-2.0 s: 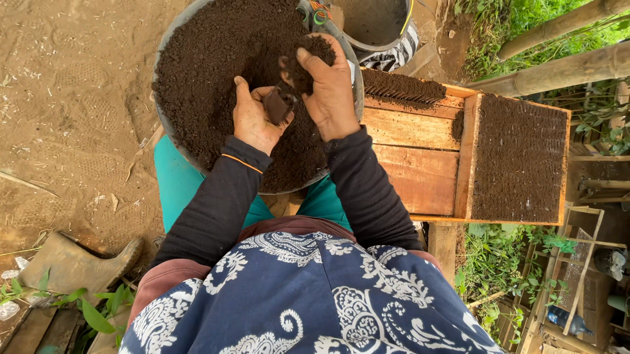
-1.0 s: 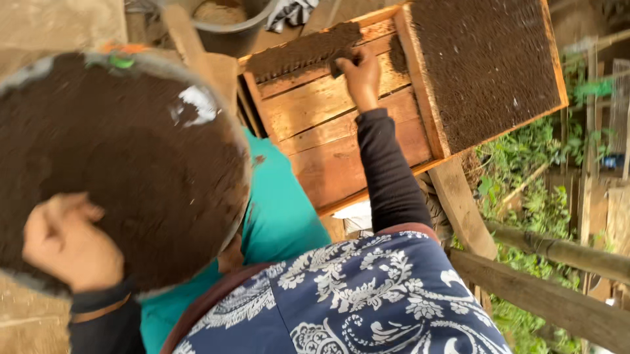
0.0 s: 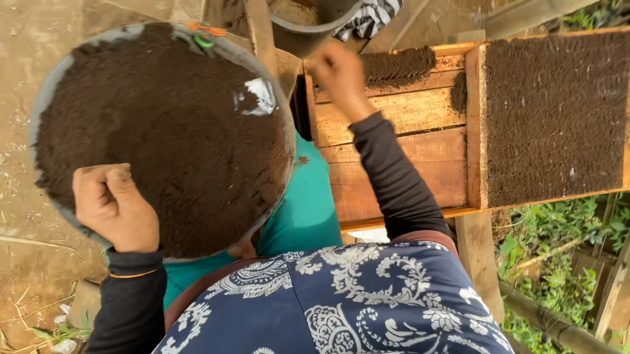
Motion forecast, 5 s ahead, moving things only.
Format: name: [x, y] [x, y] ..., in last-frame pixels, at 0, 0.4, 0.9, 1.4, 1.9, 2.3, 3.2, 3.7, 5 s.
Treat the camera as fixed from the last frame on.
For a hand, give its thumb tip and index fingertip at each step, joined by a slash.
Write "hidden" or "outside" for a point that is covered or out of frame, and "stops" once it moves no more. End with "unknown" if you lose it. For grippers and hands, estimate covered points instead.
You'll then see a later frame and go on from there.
small plastic seedling bag: hidden [261, 102] [231, 200] [202, 190] [174, 183] [120, 163] hidden hidden [170, 179]
left hand: [110, 166]/[128, 173] [83, 208]/[106, 212] [234, 199]/[237, 190] [193, 179]/[214, 187] [161, 172]/[164, 164] [122, 175]/[113, 176] [185, 175]/[180, 187] [189, 170]/[170, 181] [113, 167]/[152, 175]
right hand: [317, 61]/[318, 69] [273, 120]/[281, 116] [236, 197]/[227, 206] [211, 190]/[207, 191] [187, 156]/[184, 147] [174, 166]/[169, 154] [146, 127]/[151, 115] [173, 162]/[164, 145] [142, 131]/[158, 111]

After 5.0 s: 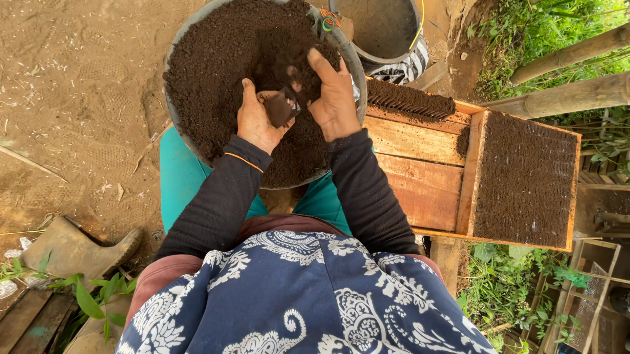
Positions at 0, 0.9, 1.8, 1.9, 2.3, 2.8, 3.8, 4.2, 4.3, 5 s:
small plastic seedling bag: [282, 106] [265, 96] [302, 86] [329, 87] [459, 115] [454, 111] hidden hidden hidden hidden
small plastic seedling bag: hidden hidden hidden hidden hidden hidden [314, 114] [300, 125] [294, 122] [295, 120]
left hand: [242, 81]/[273, 97] [242, 63]/[261, 80] [258, 60]/[290, 68] [280, 58]/[299, 74] [261, 66]/[263, 76] [259, 57]/[254, 61] [288, 109]/[283, 93] [297, 125]/[298, 132] [292, 120]/[292, 127] [285, 114]/[287, 105]
right hand: [310, 51]/[317, 45] [272, 114]/[272, 98] [302, 90]/[316, 83] [337, 88]/[352, 83] [456, 118]/[462, 114] [454, 114]/[457, 112] [331, 111]/[326, 113] [335, 107]/[333, 110] [337, 105]/[339, 97] [297, 121]/[296, 117]

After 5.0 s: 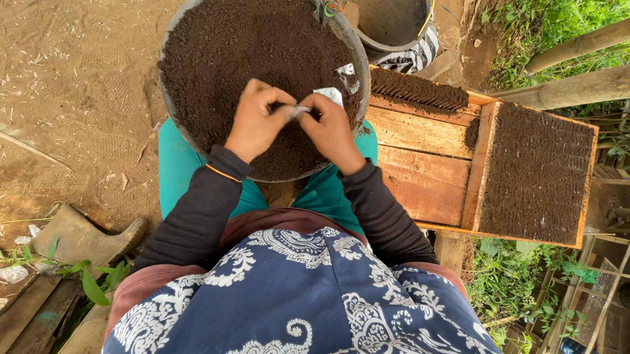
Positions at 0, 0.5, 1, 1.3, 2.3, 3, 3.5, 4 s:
small plastic seedling bag: [298, 111] [250, 76] hidden hidden [272, 86] [278, 92] [276, 92] [263, 91]
left hand: [288, 105]/[290, 96] [232, 66]/[242, 64] [285, 98]/[286, 104] [284, 108]/[271, 103] [254, 54]/[261, 76] [241, 67]/[269, 81] [252, 63]/[270, 78] [248, 51]/[260, 78]
right hand: [300, 112]/[299, 108] [273, 94]/[277, 73] [315, 34]/[321, 21] [313, 64]/[315, 49] [312, 51]/[317, 38] [304, 44]/[316, 32] [293, 98]/[276, 83] [284, 103]/[284, 88]

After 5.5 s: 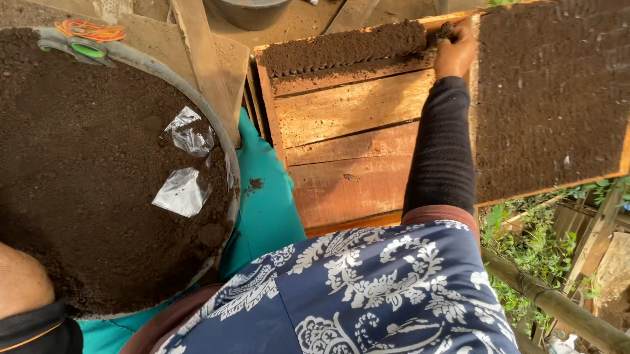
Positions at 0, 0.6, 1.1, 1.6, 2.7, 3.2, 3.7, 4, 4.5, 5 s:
small plastic seedling bag: [181, 192] [181, 192] [132, 195] [123, 224] [27, 268] outside [24, 270] [47, 258] [80, 240] [12, 261]
right hand: [441, 42]/[449, 41] [310, 60]/[296, 58] [144, 188]/[147, 180] [136, 189]/[139, 188] [85, 264]/[62, 250] [102, 198]/[96, 184] [17, 214]/[29, 201] [45, 226]/[42, 193] [102, 256]/[93, 251] [61, 200]/[51, 175]

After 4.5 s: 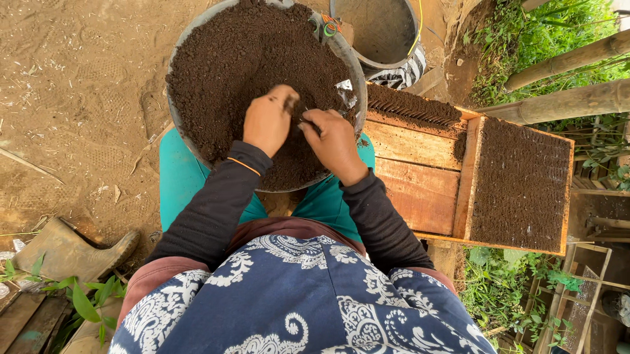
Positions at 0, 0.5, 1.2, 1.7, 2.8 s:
small plastic seedling bag: [297, 110] [261, 100] [278, 105] [267, 98] [339, 91]
left hand: [288, 97]/[288, 105] [249, 61]/[257, 83] [244, 88]/[268, 95] [245, 71]/[267, 96] [274, 74]/[293, 85]
right hand: [303, 125]/[299, 120] [267, 95]/[270, 79] [298, 75]/[302, 61] [290, 124]/[305, 116] [338, 99]/[353, 97]

